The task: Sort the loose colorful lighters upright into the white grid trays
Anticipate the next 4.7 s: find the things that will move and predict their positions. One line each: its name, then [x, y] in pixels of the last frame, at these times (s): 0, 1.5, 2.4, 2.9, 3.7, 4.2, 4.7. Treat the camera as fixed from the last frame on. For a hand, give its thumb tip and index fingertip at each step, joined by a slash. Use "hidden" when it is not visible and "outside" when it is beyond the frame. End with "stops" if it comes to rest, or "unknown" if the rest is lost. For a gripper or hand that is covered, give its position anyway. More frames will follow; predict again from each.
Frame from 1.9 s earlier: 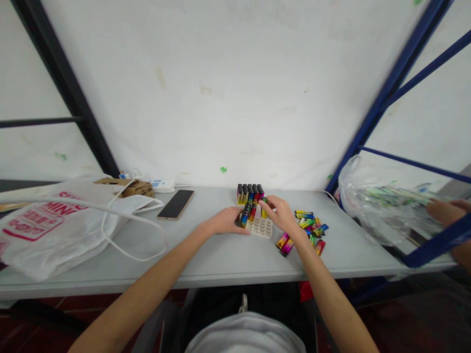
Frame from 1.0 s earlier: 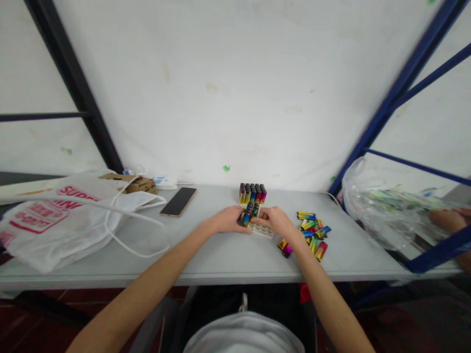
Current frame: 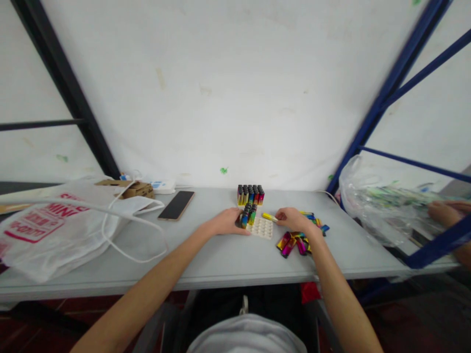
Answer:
yellow gradient lighter: [270, 217] hidden [270, 205] [256, 219] [253, 218] stops

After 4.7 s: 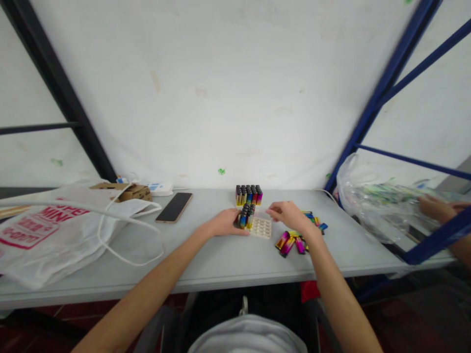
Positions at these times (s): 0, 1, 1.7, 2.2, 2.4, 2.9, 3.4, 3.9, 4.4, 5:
gold rainbow lighter: hidden [300, 200] [273, 197] [272, 207] [271, 208] [266, 208] [253, 212] stops
right hand: [267, 212]/[269, 217] [299, 200]/[296, 200] [271, 195]/[270, 207] [269, 196]/[274, 211] [268, 199]/[273, 212] [260, 201]/[258, 208] [250, 216]/[255, 220] [251, 223]/[256, 226] [263, 220]/[267, 222] [301, 240]/[295, 232]

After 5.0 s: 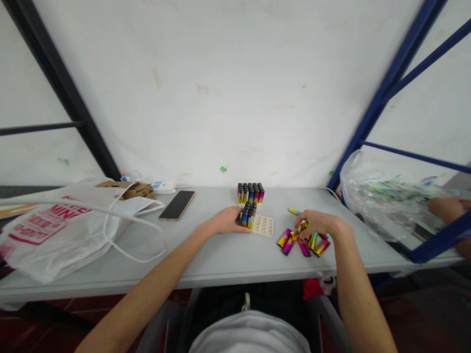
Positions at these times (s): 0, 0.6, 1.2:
blue-yellow gradient lighter: [303, 221] [288, 197] [275, 196]
right hand: [303, 237]/[297, 230] [281, 197]/[280, 196] [269, 194]/[269, 202]

